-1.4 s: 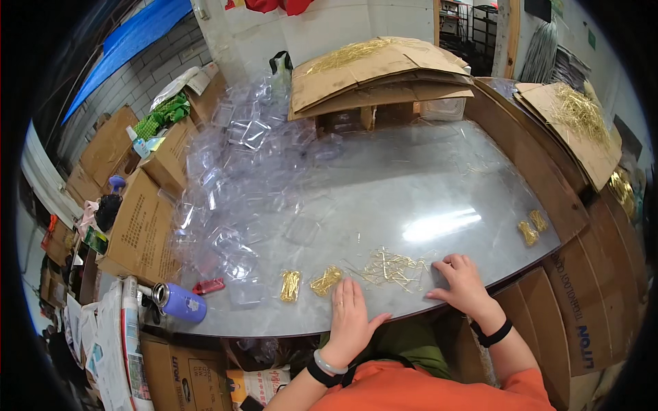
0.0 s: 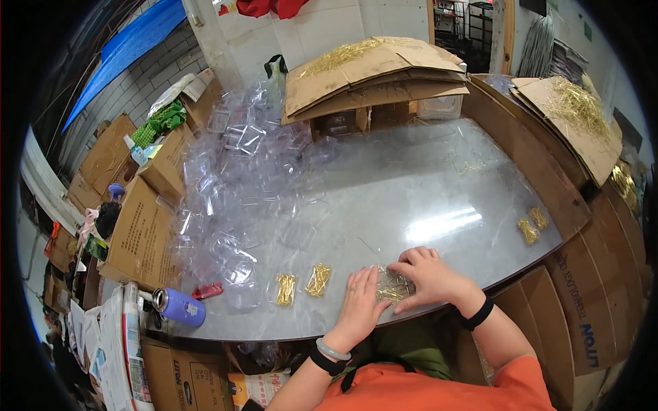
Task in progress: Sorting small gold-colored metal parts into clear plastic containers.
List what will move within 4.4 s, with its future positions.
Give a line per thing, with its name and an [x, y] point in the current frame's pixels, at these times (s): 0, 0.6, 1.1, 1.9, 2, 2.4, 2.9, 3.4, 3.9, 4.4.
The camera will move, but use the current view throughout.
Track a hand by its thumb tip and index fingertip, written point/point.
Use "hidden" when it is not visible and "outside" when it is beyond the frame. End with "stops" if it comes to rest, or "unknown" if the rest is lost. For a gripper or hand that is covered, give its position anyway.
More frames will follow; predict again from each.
bunch of loose gold metal pins: [393, 287] [388, 291] [381, 293] [381, 295] [381, 294] [383, 296] [376, 297] [365, 303] [368, 299] [370, 299]
left hand: [386, 302]/[375, 270] [377, 305]/[369, 279] [381, 308]/[374, 281] [380, 308]/[374, 277] [380, 307]/[374, 276] [381, 308]/[378, 281] [381, 315]/[366, 272] [355, 320]/[354, 280] [362, 311]/[358, 285] [355, 308]/[356, 288]
right hand: [396, 310]/[392, 270] [407, 299]/[408, 278] [396, 292]/[393, 276] [391, 303]/[385, 268] [389, 309]/[381, 274] [401, 301]/[400, 285] [395, 299]/[378, 281] [376, 310]/[370, 292] [375, 310]/[371, 292] [377, 312]/[373, 286]

